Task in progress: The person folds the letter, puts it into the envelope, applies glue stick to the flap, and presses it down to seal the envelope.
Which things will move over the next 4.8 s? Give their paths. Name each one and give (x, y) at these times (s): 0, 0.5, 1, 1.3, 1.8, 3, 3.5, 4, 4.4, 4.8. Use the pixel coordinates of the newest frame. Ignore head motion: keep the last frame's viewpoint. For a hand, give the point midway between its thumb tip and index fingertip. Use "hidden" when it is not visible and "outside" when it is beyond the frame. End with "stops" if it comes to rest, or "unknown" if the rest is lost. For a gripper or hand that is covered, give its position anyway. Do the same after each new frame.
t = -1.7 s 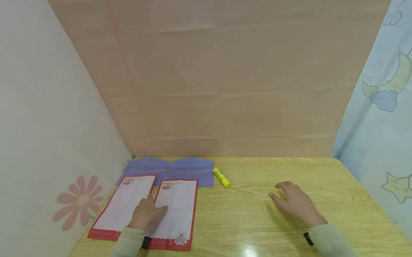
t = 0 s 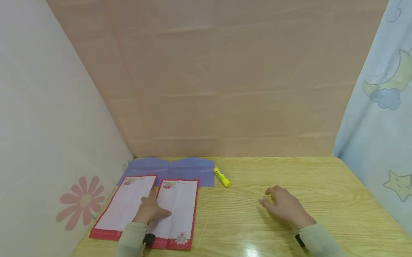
red-bordered letter paper: (172, 213) (174, 213) (182, 212) (196, 204) (221, 196) (235, 213) (233, 212) (229, 210) (229, 206) (229, 207)
left hand: (163, 204) (163, 206) (169, 205) (179, 201) (200, 198) (207, 195) (210, 201) (218, 196) (223, 198) (218, 195)
right hand: (267, 201) (266, 203) (266, 203) (259, 203) (248, 196) (255, 192) (253, 191) (243, 193) (240, 194) (241, 201)

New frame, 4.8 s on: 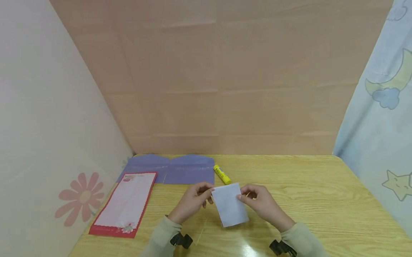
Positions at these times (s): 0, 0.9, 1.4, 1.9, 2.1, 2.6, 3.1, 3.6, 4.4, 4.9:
red-bordered letter paper: (230, 205) (230, 209) (232, 210) (233, 209) (234, 207) (234, 203) (235, 201) (236, 197) (236, 179) (228, 192)
purple envelope: (191, 171) (192, 171) (194, 176) (193, 187) (194, 192) (196, 199) (197, 200) (204, 207) (222, 208) (227, 211)
left hand: (219, 193) (195, 188) (196, 196) (194, 210) (194, 218) (188, 208) (186, 210) (192, 217) (206, 212) (211, 210)
right hand: (242, 199) (241, 204) (242, 204) (244, 202) (245, 200) (247, 198) (248, 198) (249, 194) (248, 183) (241, 192)

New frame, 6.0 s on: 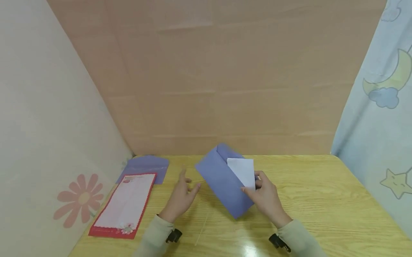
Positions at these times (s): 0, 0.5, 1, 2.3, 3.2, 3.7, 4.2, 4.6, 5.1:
red-bordered letter paper: (242, 173) (239, 176) (239, 182) hidden hidden hidden hidden hidden hidden
purple envelope: (225, 182) (222, 181) (224, 184) (230, 191) (232, 193) (232, 194) (234, 195) (235, 196) (237, 208)
left hand: (199, 179) (213, 186) (212, 190) (219, 192) (222, 192) (222, 193) (224, 194) (225, 198) (209, 194)
right hand: (249, 184) (250, 181) (249, 182) (241, 189) (241, 188) (242, 189) (242, 190) (243, 189) (239, 199)

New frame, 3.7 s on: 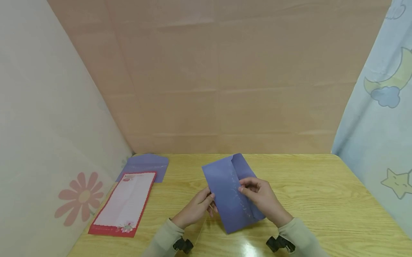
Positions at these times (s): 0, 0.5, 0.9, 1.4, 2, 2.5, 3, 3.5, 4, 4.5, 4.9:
purple envelope: (232, 193) (234, 194) (234, 196) (236, 208) (228, 208) (229, 204) stops
yellow glue stick: hidden hidden hidden (227, 170) (227, 170) (227, 170) (226, 169) (225, 170) (224, 166) (225, 180) (223, 186)
yellow glue stick cap: hidden hidden hidden hidden (232, 178) (232, 178) (230, 177) (228, 177) (226, 176) (216, 188) (214, 195)
left hand: (222, 193) (224, 194) (225, 197) (209, 194) (202, 211) (201, 214) (213, 214) (216, 219) (216, 218) (220, 192) (223, 197)
right hand: (242, 189) (243, 189) (243, 189) (239, 198) (239, 191) (241, 178) (233, 176) (232, 177) (228, 172) (224, 186) (222, 189)

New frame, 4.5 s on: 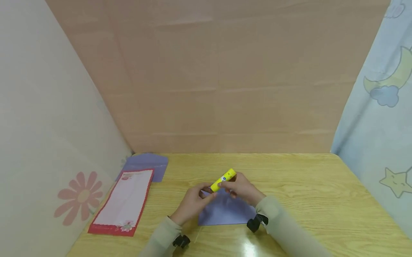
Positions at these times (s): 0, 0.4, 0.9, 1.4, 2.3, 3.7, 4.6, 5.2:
yellow glue stick: (223, 180) (221, 186) (223, 186) (223, 186) (219, 195) (227, 188) (220, 194) (213, 193)
yellow glue stick cap: (214, 188) (213, 195) (214, 197) (214, 198) (215, 182) (184, 195) hidden hidden
left hand: (219, 192) (222, 196) (222, 199) (220, 197) (219, 188) (185, 203) (217, 187) (214, 186)
right hand: (223, 185) (221, 189) (223, 190) (224, 187) (220, 197) (227, 190) (219, 191) (215, 209)

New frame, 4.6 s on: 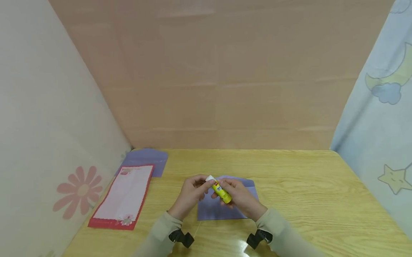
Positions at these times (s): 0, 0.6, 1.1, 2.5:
yellow glue stick: (220, 190) (213, 189) (214, 190) (201, 182)
left hand: (217, 183) (213, 182) (215, 182) (223, 230)
right hand: (219, 187) (214, 205) (214, 203) (201, 186)

